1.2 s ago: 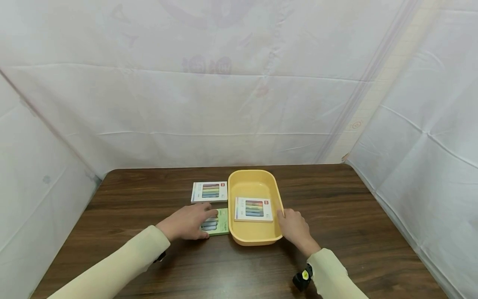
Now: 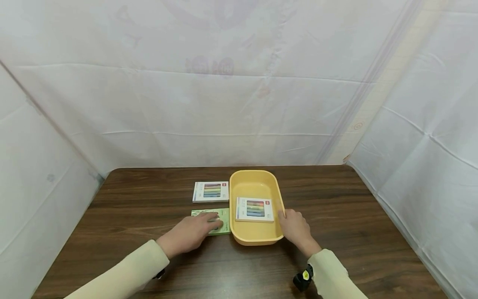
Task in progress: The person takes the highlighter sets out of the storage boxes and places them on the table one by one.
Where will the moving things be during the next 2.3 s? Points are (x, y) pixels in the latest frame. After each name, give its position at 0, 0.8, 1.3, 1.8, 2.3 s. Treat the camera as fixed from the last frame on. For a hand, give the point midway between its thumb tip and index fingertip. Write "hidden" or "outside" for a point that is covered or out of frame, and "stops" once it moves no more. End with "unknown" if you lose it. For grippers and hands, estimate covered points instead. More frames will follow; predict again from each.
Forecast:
green panda highlighter box: (211, 222) (210, 218) (210, 214) (211, 211) hidden

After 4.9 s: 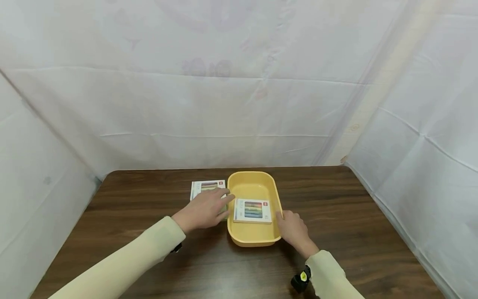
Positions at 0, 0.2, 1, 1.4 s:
left hand: (227, 205) (230, 206) (239, 210) unknown

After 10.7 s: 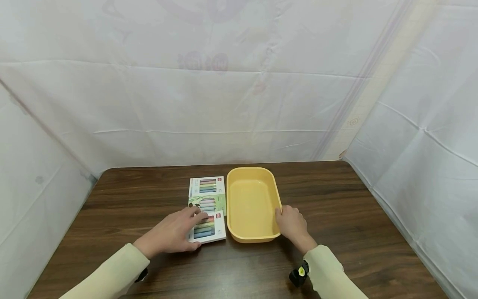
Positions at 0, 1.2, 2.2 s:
left hand: (198, 232) (207, 243) unknown

